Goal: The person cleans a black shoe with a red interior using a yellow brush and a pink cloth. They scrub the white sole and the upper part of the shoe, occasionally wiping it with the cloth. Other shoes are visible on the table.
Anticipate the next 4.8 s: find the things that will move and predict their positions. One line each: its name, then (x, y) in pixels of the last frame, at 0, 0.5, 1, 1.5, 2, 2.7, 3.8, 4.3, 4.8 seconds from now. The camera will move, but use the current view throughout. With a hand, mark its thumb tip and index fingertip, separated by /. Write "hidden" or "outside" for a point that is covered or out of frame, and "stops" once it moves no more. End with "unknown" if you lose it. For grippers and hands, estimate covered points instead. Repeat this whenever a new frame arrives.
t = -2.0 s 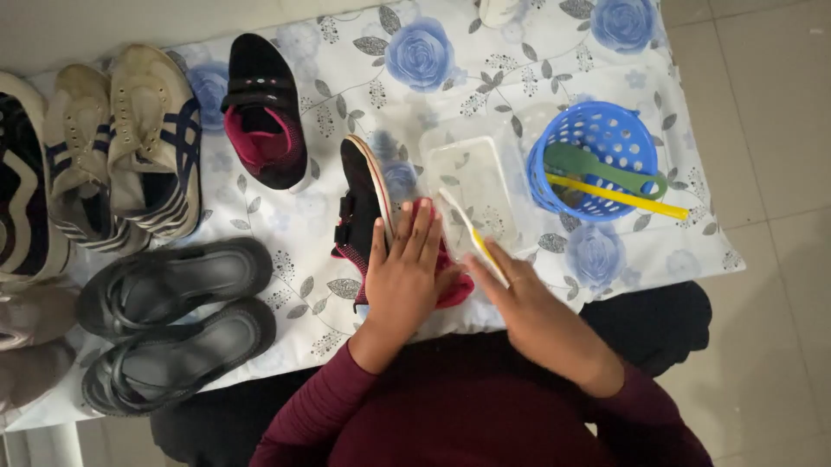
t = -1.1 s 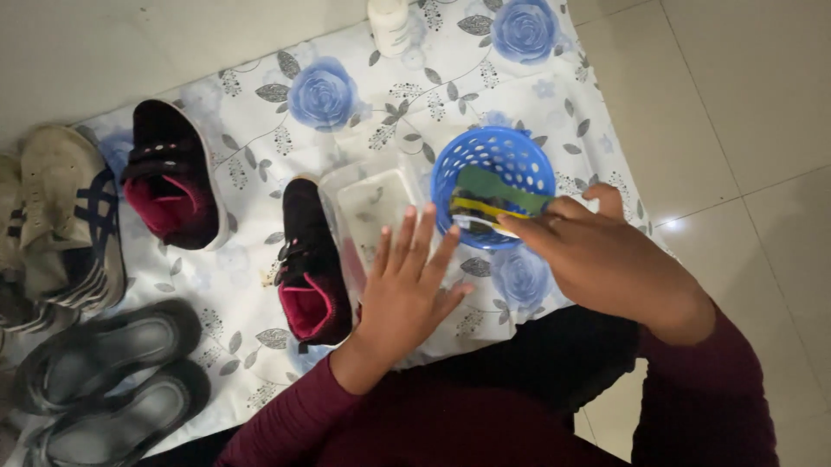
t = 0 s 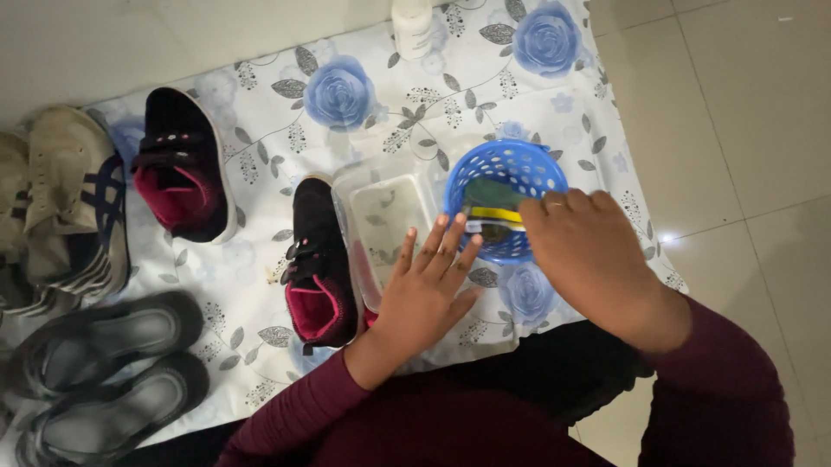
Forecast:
black shoe with red interior: (318, 265) (293, 266) (286, 262) (284, 265) (286, 266) (287, 264) (292, 267) (283, 272) (276, 267)
yellow toothbrush: (517, 217) (425, 279) (403, 272) (415, 277) (419, 291) (413, 295) (419, 289) (431, 257) (349, 259)
left hand: (480, 288)/(483, 237) (397, 301)/(341, 246) (367, 305)/(308, 249) (343, 297)/(273, 253) (277, 286)/(280, 259) (289, 290)/(289, 259) (299, 286)/(293, 253) (330, 327)/(280, 256) (333, 346)/(265, 257)
right hand: (551, 230)/(540, 228) (463, 314)/(422, 277) (434, 304)/(408, 274) (433, 303)/(415, 267) (432, 311)/(411, 275) (426, 314)/(411, 282) (427, 306)/(416, 272) (459, 263)/(446, 252) (367, 254)/(349, 251)

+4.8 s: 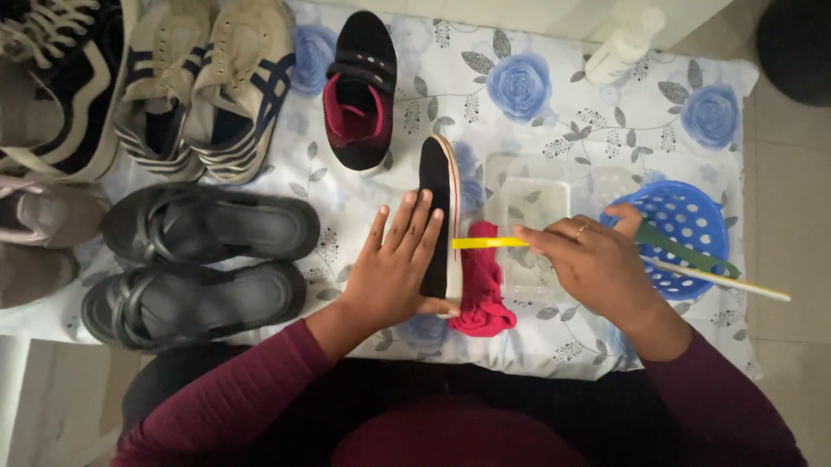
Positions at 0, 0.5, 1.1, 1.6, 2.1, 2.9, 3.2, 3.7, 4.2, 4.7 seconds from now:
yellow toothbrush: (522, 241) (518, 238) (516, 245) (515, 238) (514, 254) (513, 243) (513, 252) (515, 252) (511, 258) (505, 271)
right hand: (539, 244)/(520, 235) (537, 237)/(523, 242) (531, 240)/(524, 249) (528, 238)/(522, 242) (528, 252)/(518, 251) (530, 237)/(522, 249) (529, 246)/(516, 254) (527, 252)/(520, 253) (520, 257)/(517, 257) (511, 269)/(510, 267)

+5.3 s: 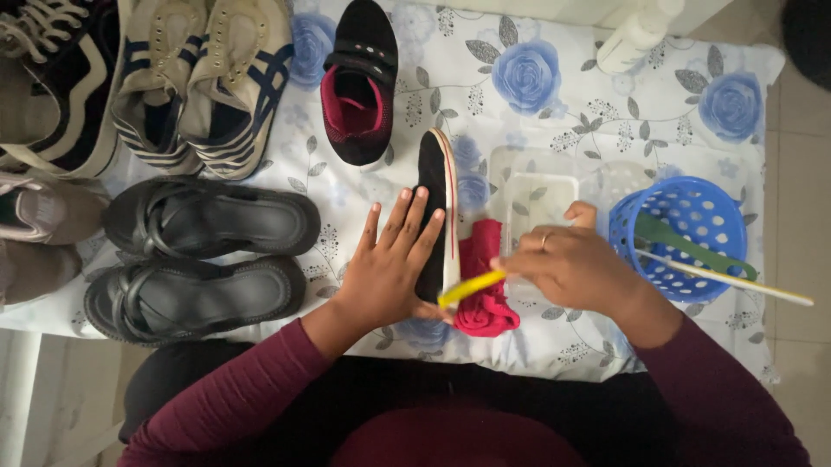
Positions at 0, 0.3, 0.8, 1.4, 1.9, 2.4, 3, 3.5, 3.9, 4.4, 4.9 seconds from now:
yellow toothbrush: (504, 274) (505, 264) (504, 263) (498, 273) (505, 248) (500, 269) (507, 254) (503, 271) (506, 267) (510, 257) (512, 267)
right hand: (515, 268)/(507, 268) (517, 257)/(502, 260) (512, 259)/(502, 258) (498, 272)/(499, 269) (510, 248)/(505, 243) (502, 268)/(501, 265) (512, 253)/(508, 251) (509, 266)/(507, 269) (508, 265)/(510, 264) (514, 253)/(508, 251) (515, 262)/(509, 260)

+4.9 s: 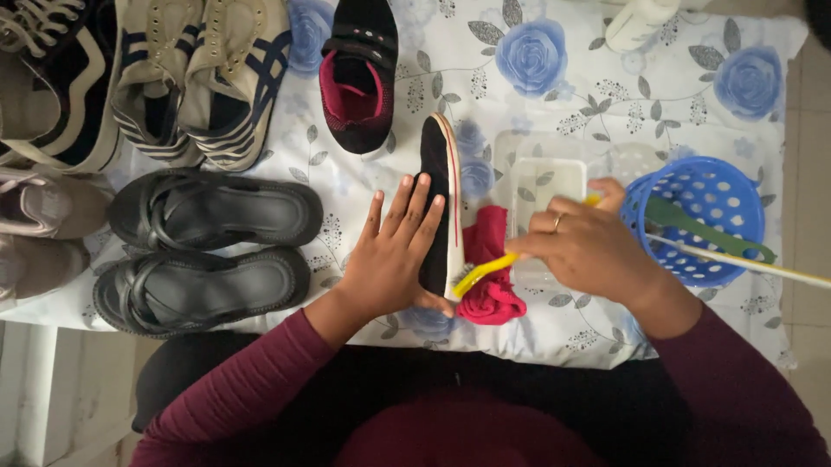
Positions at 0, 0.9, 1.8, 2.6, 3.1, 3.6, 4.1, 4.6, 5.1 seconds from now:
yellow toothbrush: (517, 254) (502, 267) (499, 262) (508, 246) (507, 248) (508, 248) (520, 234) (510, 252) (512, 246)
right hand: (520, 249)/(514, 247) (488, 276)/(499, 261) (485, 270)/(498, 259) (501, 259)/(506, 238) (499, 262)/(503, 242) (499, 260)/(500, 241) (510, 241)/(511, 225) (500, 258)/(508, 244) (503, 256)/(502, 239)

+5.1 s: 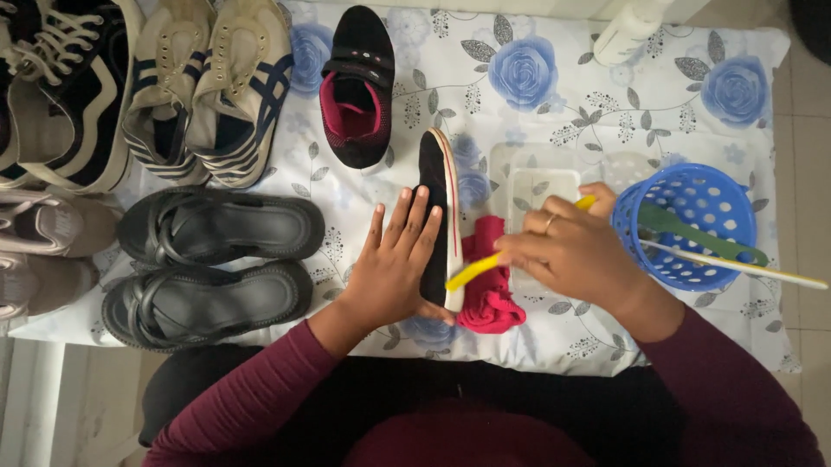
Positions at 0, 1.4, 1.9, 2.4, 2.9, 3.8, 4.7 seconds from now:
right hand: (500, 263)/(500, 247) (507, 247)/(512, 233) (500, 261)/(506, 253) (503, 253)/(509, 244) (504, 254)/(509, 244) (494, 277)/(499, 262) (501, 253)/(506, 242)

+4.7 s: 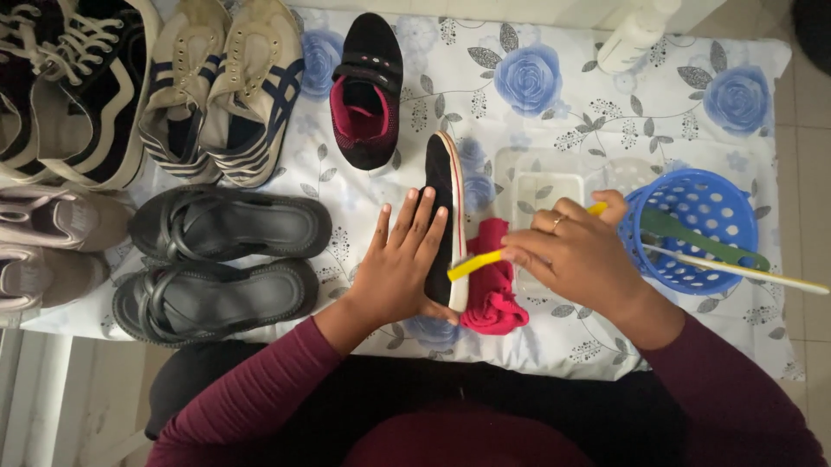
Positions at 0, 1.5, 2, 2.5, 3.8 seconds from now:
yellow toothbrush: (515, 249) (511, 262) (511, 271) (517, 255) (520, 244)
right hand: (505, 254)/(510, 243) (501, 267)/(504, 254) (503, 277)/(502, 261) (511, 262)/(509, 246) (513, 250)/(513, 233)

